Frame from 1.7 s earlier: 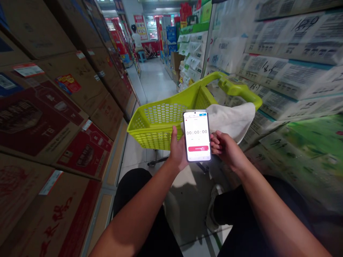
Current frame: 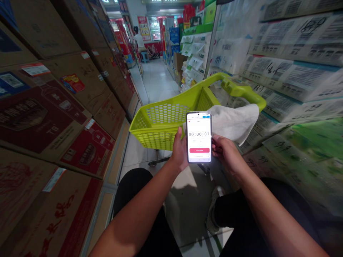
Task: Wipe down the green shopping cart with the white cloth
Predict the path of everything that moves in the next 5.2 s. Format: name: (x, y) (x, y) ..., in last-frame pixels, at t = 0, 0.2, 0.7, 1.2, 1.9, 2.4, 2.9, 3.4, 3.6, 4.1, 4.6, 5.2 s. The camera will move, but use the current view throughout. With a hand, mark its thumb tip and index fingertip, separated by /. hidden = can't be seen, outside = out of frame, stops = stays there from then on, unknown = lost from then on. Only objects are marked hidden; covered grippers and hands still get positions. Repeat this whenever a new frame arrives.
smartphone: (199, 138) (199, 138) (207, 134) (340, 151) (331, 138) (326, 138) stops
green shopping cart: (184, 116) (184, 116) (184, 116) (184, 116) (184, 116) (184, 116) (184, 116) (186, 121) (186, 120) (183, 123) (184, 124) (188, 125)
white cloth: (233, 121) (233, 121) (233, 121) (233, 121) (233, 121) (233, 121) (233, 121) (213, 127) (212, 127) (198, 140) (178, 146) (176, 149)
left hand: (181, 126)/(204, 128) (182, 126)/(205, 128) (198, 128)/(212, 125) (194, 132)/(194, 118) (192, 135)/(192, 122) (153, 112)/(170, 138) (143, 113)/(161, 133) (159, 132)/(153, 131) (162, 135)/(157, 135) (158, 146)/(146, 147) (160, 148)/(149, 148) (160, 147)/(156, 148)
right hand: (212, 136)/(214, 146) (212, 136)/(213, 146) (231, 139)/(210, 150) outside outside/(336, 148) outside/(335, 161) (282, 87)/(246, 126) (211, 120)/(218, 118) (204, 124)/(215, 120) (195, 129)/(206, 129) (177, 140)/(188, 136) (178, 139)/(186, 140)

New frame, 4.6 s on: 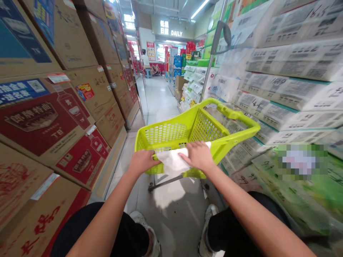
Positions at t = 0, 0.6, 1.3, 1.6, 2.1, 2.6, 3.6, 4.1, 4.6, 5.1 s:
green shopping cart: (186, 139) (190, 140) (188, 139) (185, 140) (178, 141) (168, 142) (165, 141) (167, 139) (175, 135) (178, 133)
white cloth: (181, 158) (179, 161) (184, 160) (210, 151) (190, 158) (189, 152) (186, 163) (184, 165) (195, 168) (194, 164)
left hand: (163, 159)/(152, 159) (163, 158)/(158, 159) (166, 159)/(157, 157) (168, 162)/(156, 161) (178, 173)/(173, 164) (167, 188)/(159, 180) (148, 154)/(141, 142) (149, 155)/(148, 138) (161, 153)/(158, 139) (166, 149)/(163, 138)
right hand: (181, 153)/(190, 150) (182, 152)/(188, 154) (186, 149)/(192, 152) (207, 143)/(213, 145) (191, 151)/(192, 149) (188, 146)/(187, 140) (170, 180)/(175, 178) (174, 176)/(182, 174) (171, 175)/(179, 171) (176, 170)/(183, 167)

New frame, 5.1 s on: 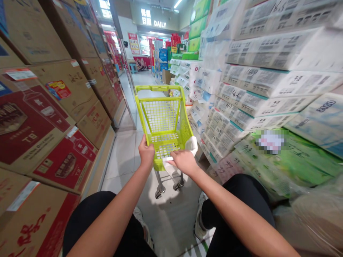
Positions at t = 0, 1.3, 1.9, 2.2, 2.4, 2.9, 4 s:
green shopping cart: (165, 127) (164, 127) (159, 130) (155, 132) (154, 134) (156, 137) (157, 137)
white cloth: (182, 154) (194, 152) (201, 146) (193, 143) (191, 145) (195, 147) (184, 145)
left hand: (154, 144)/(151, 133) (168, 149)/(159, 141) unknown
right hand: (165, 162)/(172, 159) (177, 165)/(181, 161) (197, 154)/(192, 153) (203, 136)/(200, 145) (186, 141)/(183, 148) (191, 146)/(196, 147) (177, 141)/(183, 143)

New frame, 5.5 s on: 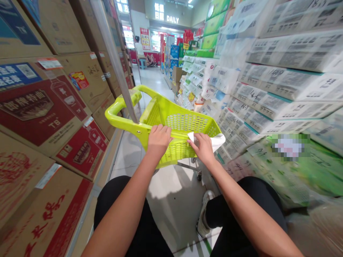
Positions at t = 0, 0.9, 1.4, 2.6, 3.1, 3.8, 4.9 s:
green shopping cart: (171, 132) (169, 132) (167, 131) (173, 131) (177, 131) (175, 131) (175, 123)
white cloth: (208, 141) (199, 142) (193, 143) (201, 146) (189, 144) (187, 143) (183, 137)
left hand: (171, 138)/(169, 134) (172, 138)/(170, 134) (170, 137)/(168, 134) (172, 138)/(169, 135) (173, 137)/(171, 135) (170, 136)/(169, 134) (167, 124)/(161, 129)
right hand: (189, 141)/(191, 136) (199, 134)/(201, 139) (190, 136)/(194, 140) (201, 142)/(207, 143) (182, 136)/(185, 140) (177, 133)/(180, 137) (176, 129)/(176, 132)

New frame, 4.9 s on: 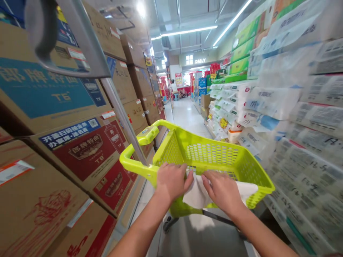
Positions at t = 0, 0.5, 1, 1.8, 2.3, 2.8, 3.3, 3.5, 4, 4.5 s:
green shopping cart: (201, 168) (200, 170) (195, 166) (195, 165) (196, 165) (195, 163) (195, 162) (195, 162) (194, 161) (193, 162)
white cloth: (214, 191) (220, 193) (227, 187) (217, 185) (223, 184) (232, 182) (221, 177) (203, 173) (232, 176) (217, 178)
left hand: (190, 171)/(183, 174) (186, 168)/(181, 170) (188, 165)/(180, 171) (186, 163)/(182, 171) (187, 162)/(184, 169) (174, 163)/(176, 158) (162, 154)/(147, 139) stops
right hand: (203, 176)/(204, 179) (193, 178)/(201, 182) (205, 176)/(211, 178) (198, 172)/(205, 177) (204, 170)/(208, 176) (214, 170)/(220, 176) (202, 169)/(205, 167) (185, 173)/(188, 161) (217, 165)/(221, 170) (198, 174)/(201, 163)

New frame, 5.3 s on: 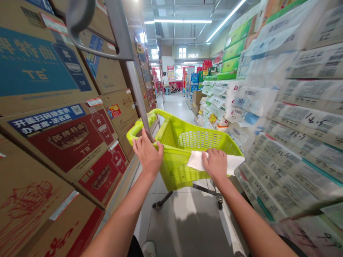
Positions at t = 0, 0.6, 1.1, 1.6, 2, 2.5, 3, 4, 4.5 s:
green shopping cart: (186, 150) (188, 148) (190, 150) (184, 149) (190, 152) (184, 149) (186, 150) (177, 148) (182, 149)
white cloth: (214, 161) (210, 159) (194, 159) (206, 163) (190, 160) (207, 162) (208, 162) (210, 161) (192, 170)
left hand: (159, 142)/(144, 128) (160, 141)/(146, 127) (162, 143)/(146, 130) (152, 142)/(138, 128) (162, 147)/(147, 132) (153, 142)/(138, 128) (157, 144)/(140, 131) (144, 140)/(129, 127) (173, 146)/(154, 141)
right hand: (203, 152)/(206, 154) (198, 153)/(201, 153) (180, 160)/(183, 150) (198, 156)/(201, 159) (178, 155)/(181, 154) (199, 156)/(203, 158) (196, 157)/(199, 153) (207, 159)/(210, 157) (190, 178)/(186, 161)

